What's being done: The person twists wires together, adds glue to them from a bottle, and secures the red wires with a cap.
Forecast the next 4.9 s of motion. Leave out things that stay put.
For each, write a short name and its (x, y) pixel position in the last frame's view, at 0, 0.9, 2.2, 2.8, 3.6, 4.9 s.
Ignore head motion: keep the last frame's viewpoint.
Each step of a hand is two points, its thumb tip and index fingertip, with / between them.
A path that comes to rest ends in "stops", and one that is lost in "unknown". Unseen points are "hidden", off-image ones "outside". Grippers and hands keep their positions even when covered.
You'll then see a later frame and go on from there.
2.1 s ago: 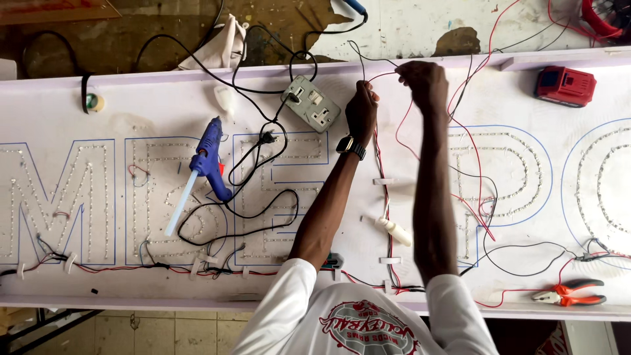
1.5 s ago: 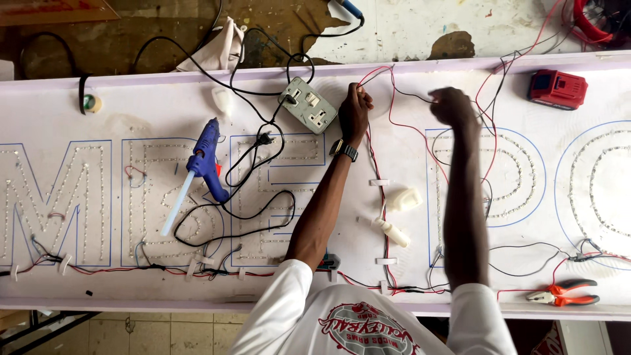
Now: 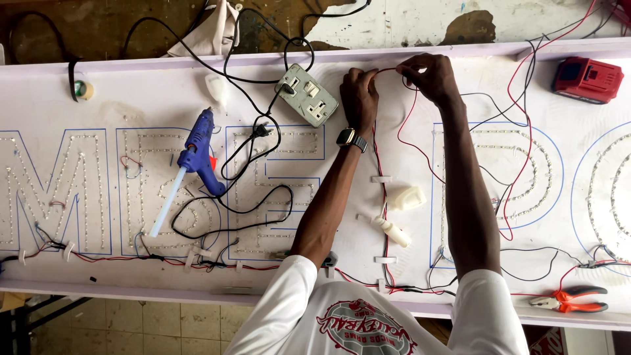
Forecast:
left hand: (371, 79)/(378, 68) (372, 76)/(383, 66) (386, 70)/(387, 67) (377, 103)/(377, 88) (377, 100)/(384, 84) (387, 98)/(388, 72)
right hand: (396, 67)/(400, 70) (423, 74)/(408, 66) (390, 71)/(393, 75) (396, 69)/(400, 72) (390, 74)/(394, 71) (393, 69)/(390, 64)

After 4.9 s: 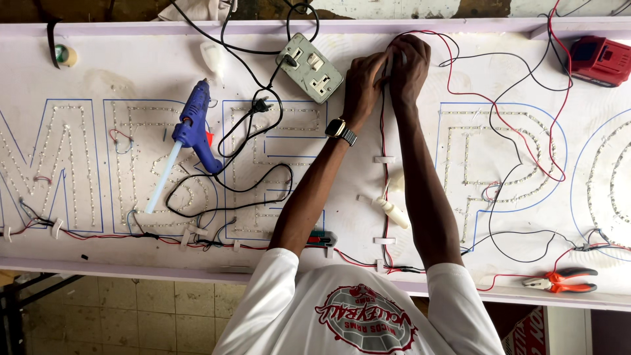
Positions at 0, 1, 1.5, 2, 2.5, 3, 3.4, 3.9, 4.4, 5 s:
left hand: (387, 79)/(389, 50) (380, 83)/(374, 84) (378, 74)/(377, 69) (384, 73)/(385, 70) (376, 77)/(386, 65) (378, 75)/(386, 64) (380, 75)/(389, 65) (382, 79)/(389, 58) (379, 72)/(394, 55) (382, 71)/(388, 55)
right hand: (395, 47)/(392, 42) (394, 52)/(390, 44) (395, 52)/(389, 44) (393, 54)/(389, 50) (393, 56)/(391, 48) (394, 54)/(391, 46) (395, 55)/(393, 45) (391, 56)/(392, 46) (408, 72)/(391, 47) (396, 201)/(395, 192)

